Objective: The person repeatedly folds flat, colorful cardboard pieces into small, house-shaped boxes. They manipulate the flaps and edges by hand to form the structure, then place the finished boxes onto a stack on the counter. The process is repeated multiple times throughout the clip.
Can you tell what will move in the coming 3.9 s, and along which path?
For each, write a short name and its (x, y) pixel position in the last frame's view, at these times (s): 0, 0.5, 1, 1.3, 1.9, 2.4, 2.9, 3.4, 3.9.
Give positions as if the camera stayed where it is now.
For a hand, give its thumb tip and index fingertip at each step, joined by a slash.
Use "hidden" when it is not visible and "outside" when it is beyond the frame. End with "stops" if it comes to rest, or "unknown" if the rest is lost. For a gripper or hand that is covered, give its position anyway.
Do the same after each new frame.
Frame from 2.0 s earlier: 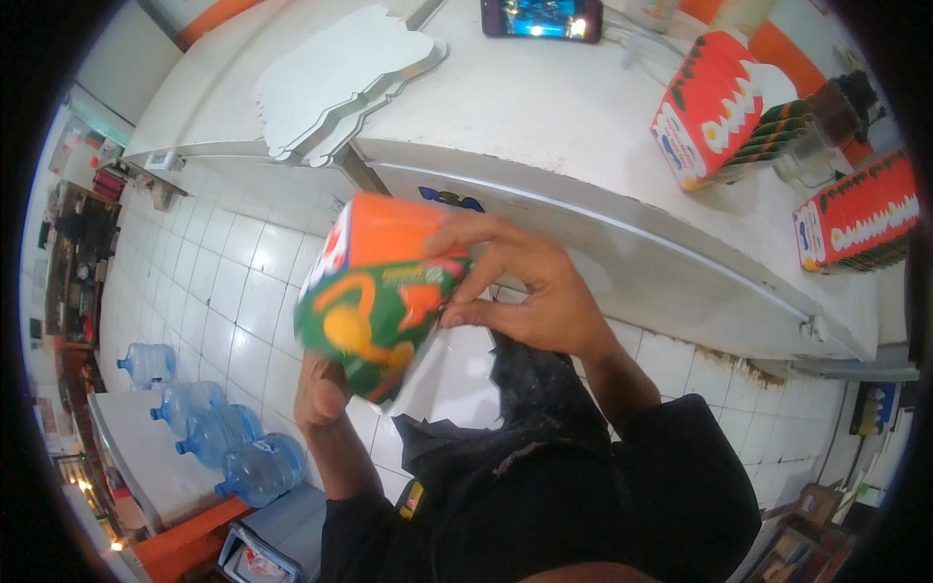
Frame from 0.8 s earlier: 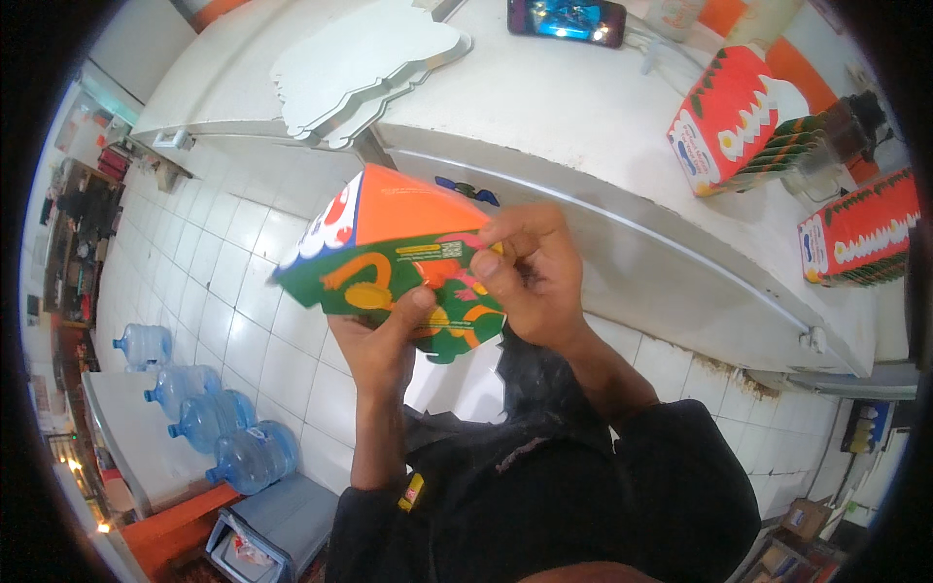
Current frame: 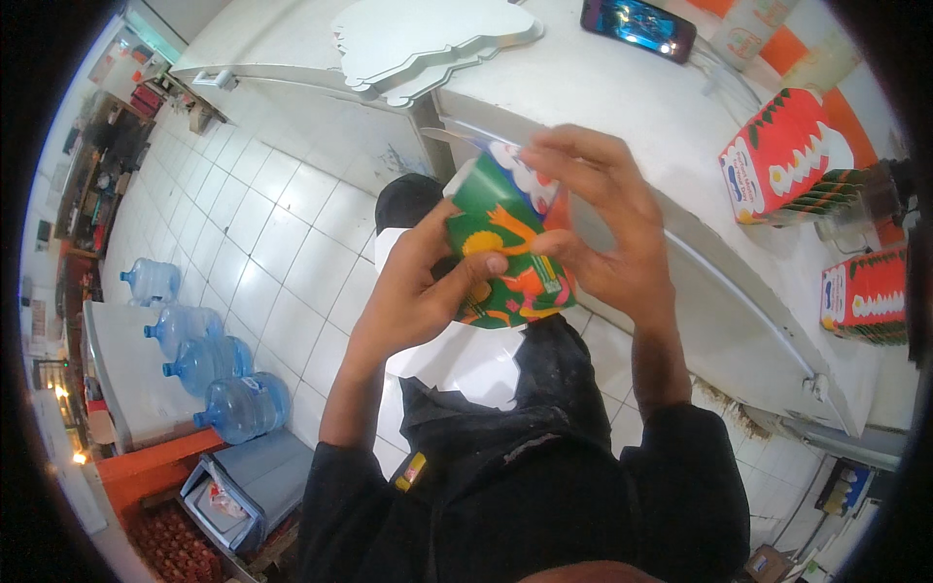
colorful folded cardboard box: (507, 236) (498, 282) (513, 267) (474, 226) (484, 211) (494, 221) (510, 268) (518, 234) (594, 188)
left hand: (504, 258)/(496, 210) (510, 283)/(514, 252) (387, 230)/(489, 231) (476, 245)/(474, 223) (493, 247)/(493, 224) (498, 278)/(496, 245) (517, 312)/(526, 270) (509, 360)/(473, 223) (583, 271)/(568, 119)
right hand: (532, 248)/(543, 156) (520, 249)/(513, 208) (565, 223)/(567, 201) (532, 256)/(533, 225) (522, 247)/(525, 191) (533, 277)/(527, 216) (540, 327)/(518, 185) (556, 330)/(630, 154) (643, 309)/(750, 191)

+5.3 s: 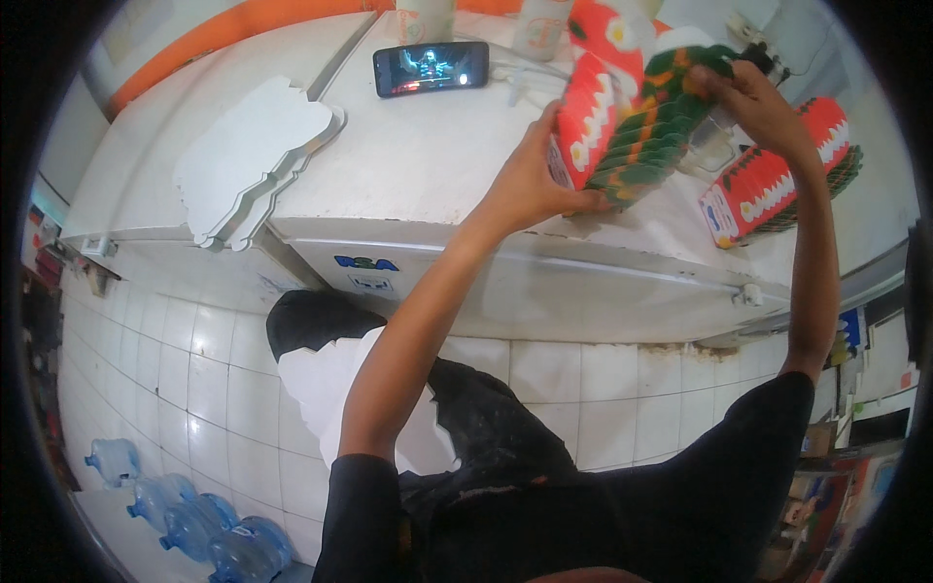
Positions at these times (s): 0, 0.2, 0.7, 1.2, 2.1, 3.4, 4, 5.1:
colorful folded cardboard box: (641, 61) (644, 66) (651, 76) (657, 109) (634, 98) (642, 91) stops
colorful cardboard box blank, white inside: (343, 396) (343, 396) (343, 396) (343, 396) (343, 396) (381, 380) (382, 387) (371, 370)
stack of nested red and green boxes: (620, 138) (619, 143) (626, 144) (635, 156) (618, 147) (621, 136) stops
left hand: (601, 203)/(559, 105) (600, 203)/(559, 105) (605, 208)/(557, 110) (602, 209)/(565, 113) (591, 207)/(560, 112) (361, 453)/(341, 438) (367, 448)/(348, 435) (317, 399)/(294, 365)
right hand: (692, 77)/(695, 93) (688, 79)/(687, 89) (705, 79)/(719, 106) (676, 136)/(683, 125) (630, 112)/(618, 86) (419, 343)/(435, 336) (420, 325)/(427, 315) (444, 338)/(452, 307)

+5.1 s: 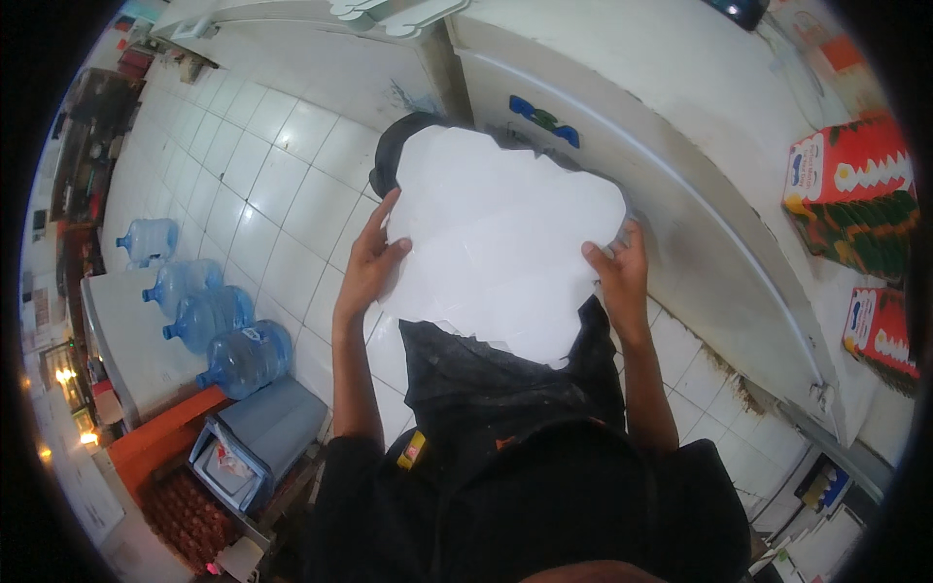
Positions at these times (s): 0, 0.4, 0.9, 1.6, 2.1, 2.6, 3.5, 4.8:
colorful cardboard box blank, white inside: (499, 245) (492, 251) (513, 236) (498, 209) (441, 283) (422, 173) (372, 199) (395, 196)
left hand: (407, 243)/(397, 195) (404, 267)/(386, 219) (377, 237)/(360, 198) (406, 408)/(466, 287) (307, 363)/(385, 283) (442, 312)/(387, 228) (448, 293)/(424, 219) (477, 302)/(467, 216)
right hand: (587, 247)/(608, 218) (582, 229)/(604, 197) (611, 250)/(631, 220) (493, 346)/(504, 259) (521, 356)/(527, 339) (517, 312)/(556, 291) (562, 272)/(571, 229) (577, 266)/(597, 185)

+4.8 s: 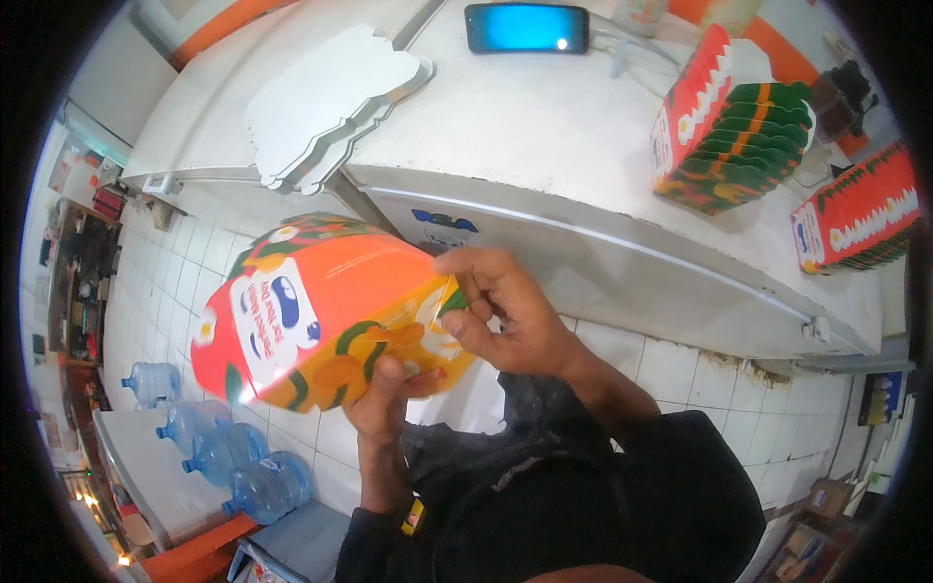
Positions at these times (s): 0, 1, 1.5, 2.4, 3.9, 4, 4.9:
colorful cardboard box blank, white inside: (328, 313) (342, 305) (318, 298) (421, 325) (395, 310) (394, 310) (407, 292)
left hand: (389, 369)/(379, 316) (385, 364)/(371, 324) (377, 368)/(337, 332) (437, 391)/(442, 328) (410, 377)/(398, 346) (415, 381)/(399, 345) (412, 413)/(396, 301)
right hand: (451, 326)/(439, 265) (444, 345)/(439, 305) (442, 357)/(438, 320) (441, 348)/(415, 298) (443, 371)/(412, 332) (449, 374)/(414, 336) (460, 346)/(428, 289)

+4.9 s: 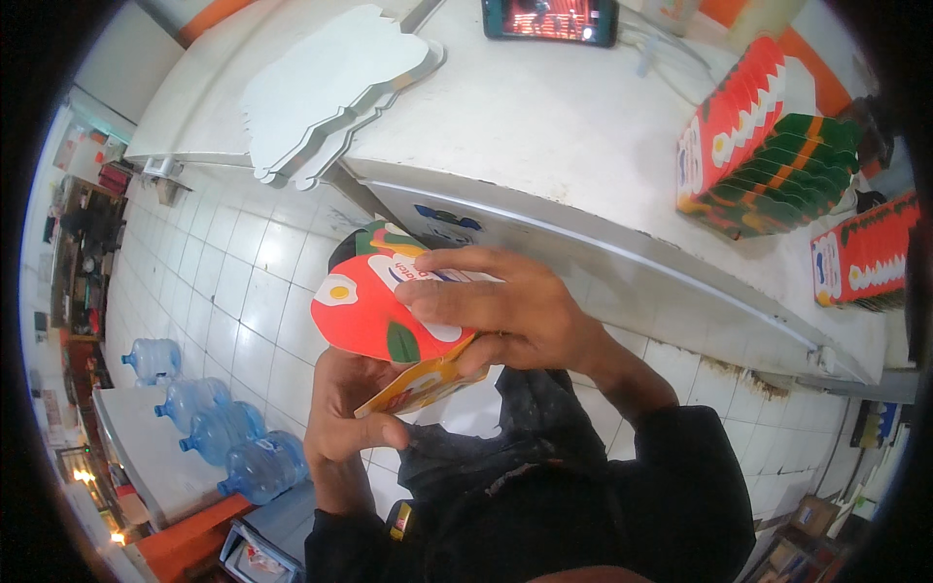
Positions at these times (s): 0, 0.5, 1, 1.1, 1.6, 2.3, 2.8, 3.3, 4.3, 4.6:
colorful cardboard box blank, white inside: (401, 313) (366, 342) (408, 309) (410, 329) (386, 318) (399, 327) (385, 342) (370, 300) (366, 319) (367, 315)
left hand: (402, 441)/(390, 319) (383, 456)/(360, 365) (415, 409)/(402, 351) (407, 424)/(394, 358) (358, 452)/(374, 336) (406, 426)/(420, 351) (327, 349)/(369, 303) (396, 352)/(384, 324) (383, 374)/(359, 317) (403, 366)/(378, 319)
right hand: (456, 373)/(424, 312) (441, 405)/(412, 356) (478, 366)/(458, 259) (461, 355)/(445, 258) (434, 377)/(410, 296) (423, 383)/(402, 330) (439, 376)/(426, 360) (437, 338)/(457, 329) (436, 361)/(435, 317) (438, 358)/(427, 257)

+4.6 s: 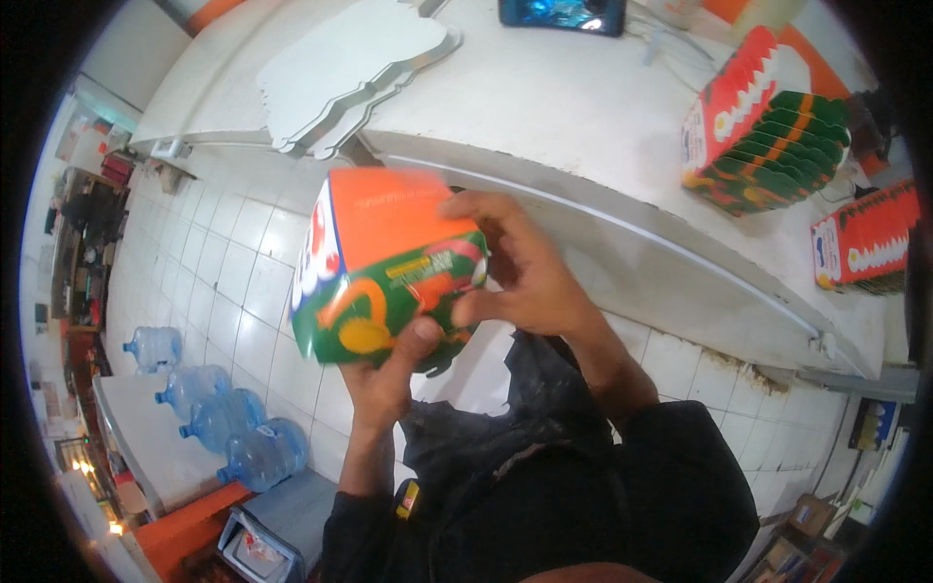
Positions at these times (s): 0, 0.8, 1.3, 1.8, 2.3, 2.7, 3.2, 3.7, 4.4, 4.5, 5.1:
colorful cardboard box blank, white inside: (391, 270) (400, 275) (393, 269) (386, 262) (436, 279) (442, 299) (440, 298) (395, 275) (390, 286) (390, 285) (403, 290)
left hand: (424, 322)/(399, 278) (423, 320)/(404, 265) (398, 304)/(379, 266) (397, 306)/(371, 261) (426, 328)/(419, 287) (440, 336)/(442, 295) (411, 322)/(410, 266) (393, 305)/(395, 286) (423, 320)/(413, 307) (425, 322)/(413, 311) (419, 328)/(417, 310)
right hand: (460, 311)/(453, 213) (484, 292)/(480, 244) (468, 286)/(463, 254) (471, 295)/(482, 250) (454, 318)/(447, 231) (459, 304)/(446, 248) (488, 267)/(480, 245) (439, 320)/(424, 279) (428, 328)/(408, 280) (431, 327)/(410, 279) (455, 324)/(416, 274)

